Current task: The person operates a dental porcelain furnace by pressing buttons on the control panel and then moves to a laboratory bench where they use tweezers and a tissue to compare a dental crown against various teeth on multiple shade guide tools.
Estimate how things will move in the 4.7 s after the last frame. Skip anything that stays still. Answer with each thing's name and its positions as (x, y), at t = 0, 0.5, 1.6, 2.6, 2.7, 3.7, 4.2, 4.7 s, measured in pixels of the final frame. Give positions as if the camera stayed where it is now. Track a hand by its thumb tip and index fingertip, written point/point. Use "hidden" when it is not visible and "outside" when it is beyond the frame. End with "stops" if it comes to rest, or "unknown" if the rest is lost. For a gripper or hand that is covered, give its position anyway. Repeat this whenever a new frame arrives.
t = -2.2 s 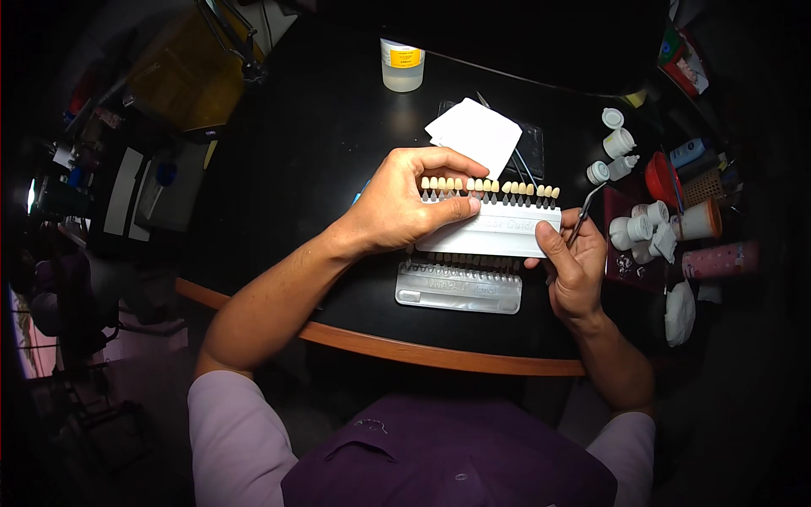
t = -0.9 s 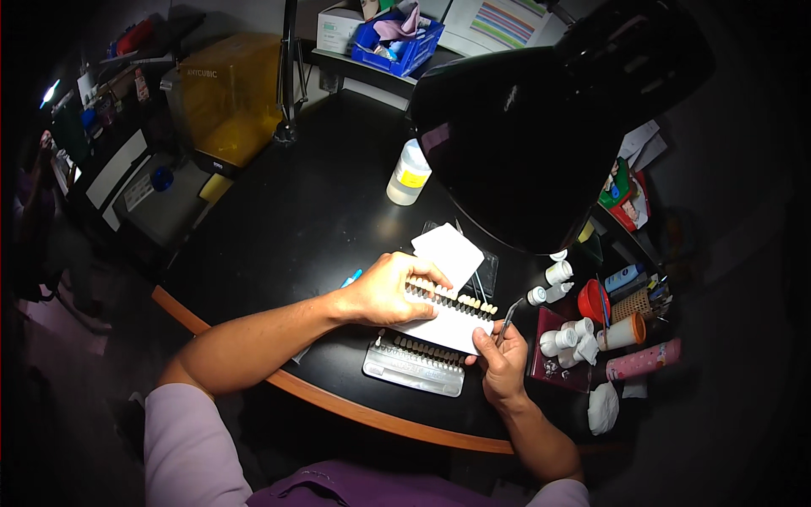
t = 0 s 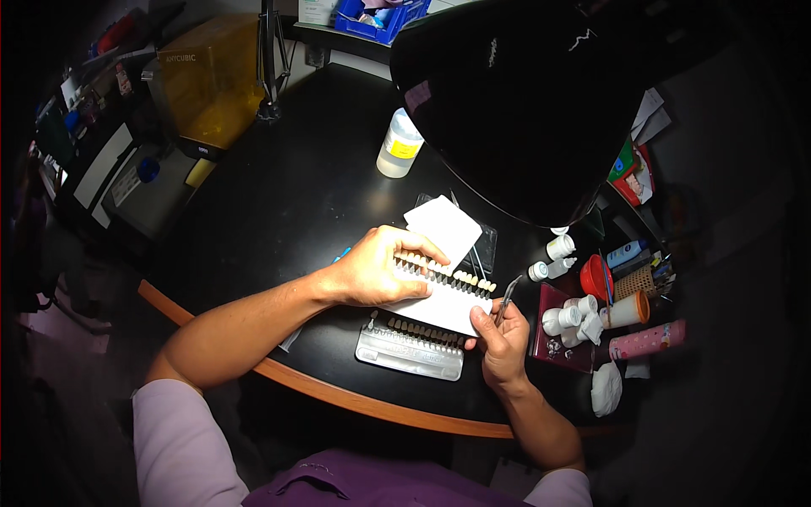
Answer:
white dental shade guide: (440, 297) (440, 297) (426, 238) (425, 256) (425, 259) (436, 289) (462, 289) (462, 279)
metal tweezers: (503, 305) (502, 307) (519, 310) hidden hidden hidden hidden hidden
left hand: (428, 288)/(444, 260) (427, 287)/(443, 258) (417, 224)/(421, 200) (411, 231)/(420, 210) (413, 235)/(422, 214) (426, 291)/(444, 250) (435, 283)/(457, 246) (435, 275)/(453, 224)
right hand: (476, 305)/(477, 304) (475, 304)/(478, 305) (530, 283)/(511, 281) (483, 296)/(503, 264) (474, 300)/(499, 262) (458, 323)/(496, 270) (478, 326)/(520, 272) (477, 314)/(513, 265)

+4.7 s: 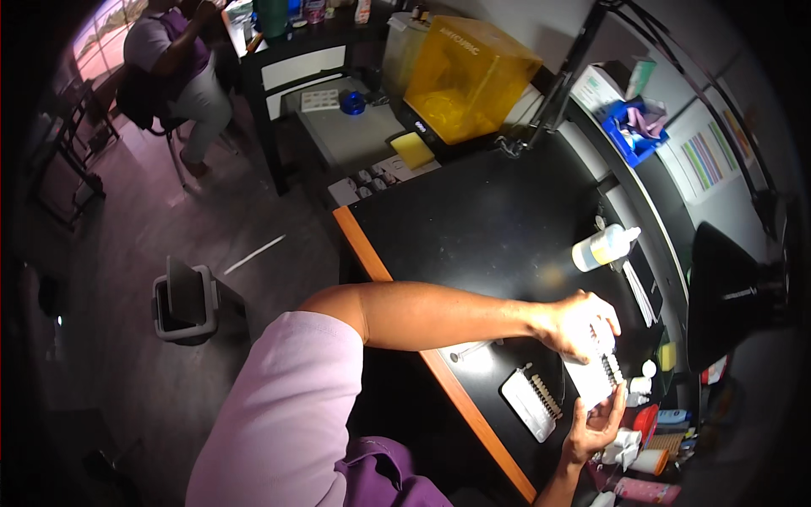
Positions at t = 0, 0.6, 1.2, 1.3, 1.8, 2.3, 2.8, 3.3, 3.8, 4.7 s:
white dental shade guide: (592, 369) (594, 366) (585, 375) (584, 375) (581, 374) (576, 374) (572, 375) (572, 377) (571, 377) (556, 398)
left hand: (585, 357)/(612, 329) (588, 353)/(614, 325) (586, 366)/(608, 340) (585, 368)/(604, 342) (585, 372)/(602, 344) (578, 377)/(601, 350) (572, 379)/(597, 356) (570, 379)/(592, 357) (568, 379)/(592, 356) (552, 396)/(582, 376)
right hand: (580, 398)/(623, 377) (585, 396)/(629, 378) (576, 406)/(620, 385) (576, 406)/(619, 386) (573, 409)/(614, 387) (571, 411)/(613, 386) (566, 412)/(609, 385) (567, 412)/(610, 386) (568, 411)/(609, 385) (573, 396)/(580, 391)

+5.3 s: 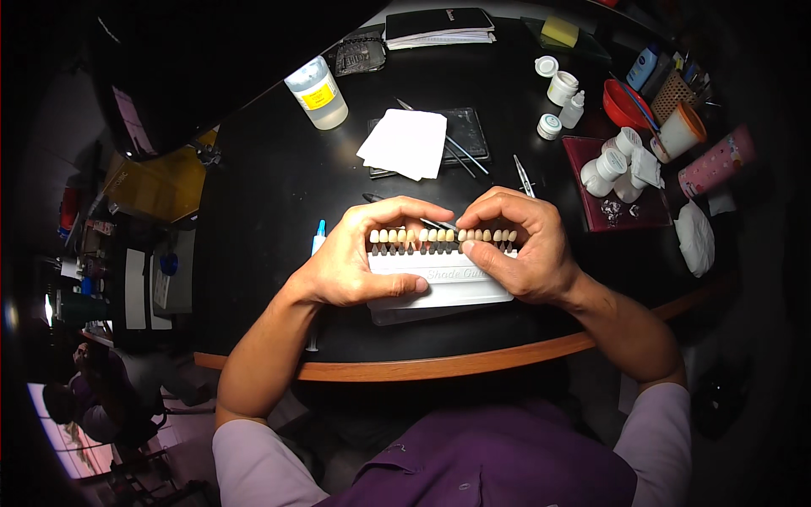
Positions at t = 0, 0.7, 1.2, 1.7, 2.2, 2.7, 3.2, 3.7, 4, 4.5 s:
white dental shade guide: (441, 273) (437, 264) (434, 263) (437, 258) (430, 244) (436, 244) (460, 235) (469, 220) stops
left hand: (427, 291)/(445, 216) (424, 282)/(437, 204) (424, 281)/(436, 203) (425, 277)/(437, 199) (415, 262)/(424, 186) (419, 265)/(433, 189) (426, 263)/(443, 189) (436, 254)/(452, 189) (430, 259)/(447, 183) (431, 258)/(447, 184)
right hand: (469, 241)/(466, 225) (483, 229)/(473, 213) (481, 229)/(474, 206) (488, 222)/(482, 203) (502, 206)/(495, 181) (503, 205)/(498, 191) (517, 200)/(509, 180) (524, 198)/(515, 173) (533, 185)/(521, 165) (534, 181)/(522, 164)

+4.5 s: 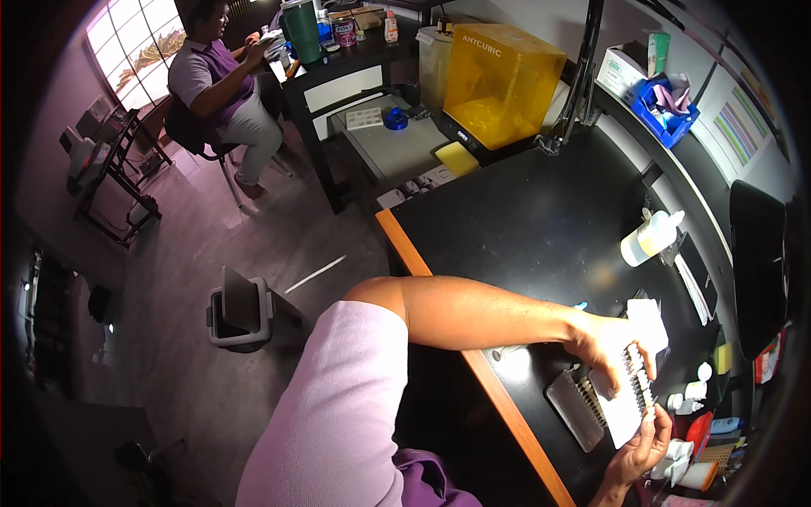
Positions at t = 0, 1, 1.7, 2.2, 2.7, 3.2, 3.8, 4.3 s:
white dental shade guide: (622, 398) (627, 394) (634, 372) (627, 381) (631, 381) (624, 383) stops
left hand: (613, 399)/(646, 376) (612, 393)/(648, 370) (630, 364)/(653, 332) (619, 373)/(645, 348) (621, 374)/(646, 348) (616, 378)/(645, 350) (618, 379)/(645, 354) (614, 380)/(642, 357)
right hand: (650, 417)/(655, 403) (655, 417)/(659, 400) (649, 406)/(642, 401) (647, 410)/(636, 408) unknown

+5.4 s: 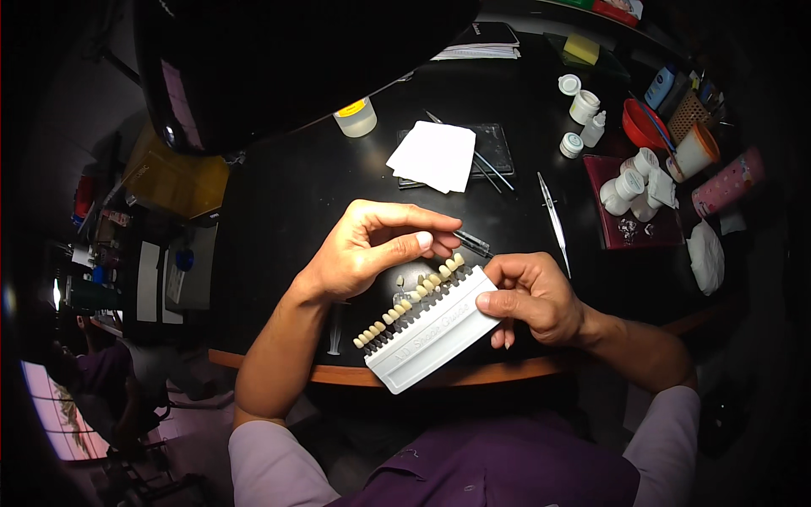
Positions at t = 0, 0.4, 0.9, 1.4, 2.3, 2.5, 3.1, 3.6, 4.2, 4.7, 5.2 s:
left hand: (427, 240)/(454, 217) (440, 265)/(462, 256) (440, 269)/(455, 264) (444, 261)/(452, 257) (444, 272)/(453, 255) (429, 257)/(447, 235) (442, 268)/(453, 257) (437, 264)/(455, 244) (439, 259)/(455, 235) (445, 271)/(455, 263) (438, 258)/(459, 240)
right hand: (480, 292)/(477, 301) (475, 307)/(475, 316) (473, 309)/(473, 317) (473, 305)/(474, 314) (473, 310)/(470, 312) (478, 302)/(474, 301) (473, 308)/(473, 311) (477, 296)/(474, 300) (478, 297)/(479, 303) (473, 307)/(478, 313) (481, 299)/(483, 306)

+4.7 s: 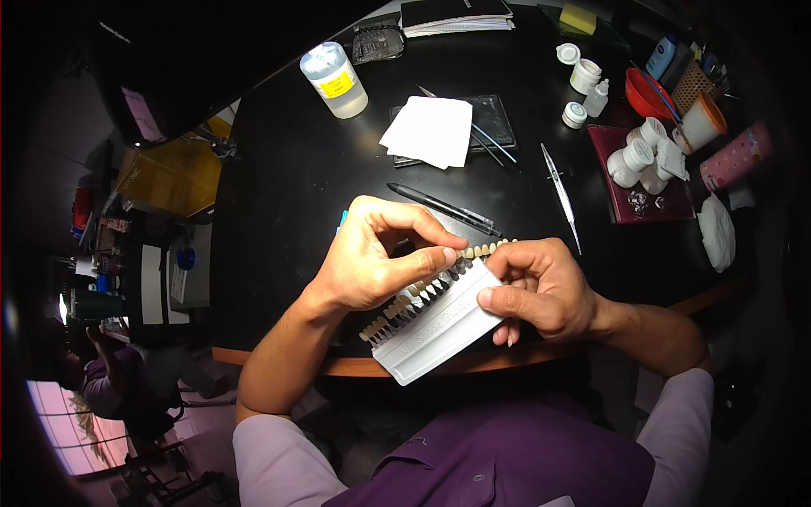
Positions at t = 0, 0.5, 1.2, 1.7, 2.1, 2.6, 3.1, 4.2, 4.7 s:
white dental shade guide: (435, 317) (441, 315) (435, 315) (431, 310) (432, 308) (426, 291) (451, 190) (462, 229) (460, 228)
left hand: (448, 253)/(459, 244) (440, 240)/(462, 219) (449, 258)/(461, 227) (450, 256)/(454, 233) (448, 252)/(455, 223) (406, 190)/(435, 186) (416, 185)/(439, 172) (442, 223)/(456, 204) (443, 220)/(456, 202)
right hand: (480, 291)/(486, 297) (489, 283)/(490, 290) (482, 286)/(485, 291) (481, 286)/(485, 291) (485, 283)/(488, 288) (494, 256)/(493, 268) (525, 187)/(514, 195) (527, 247)/(487, 174) (532, 225)/(492, 162)

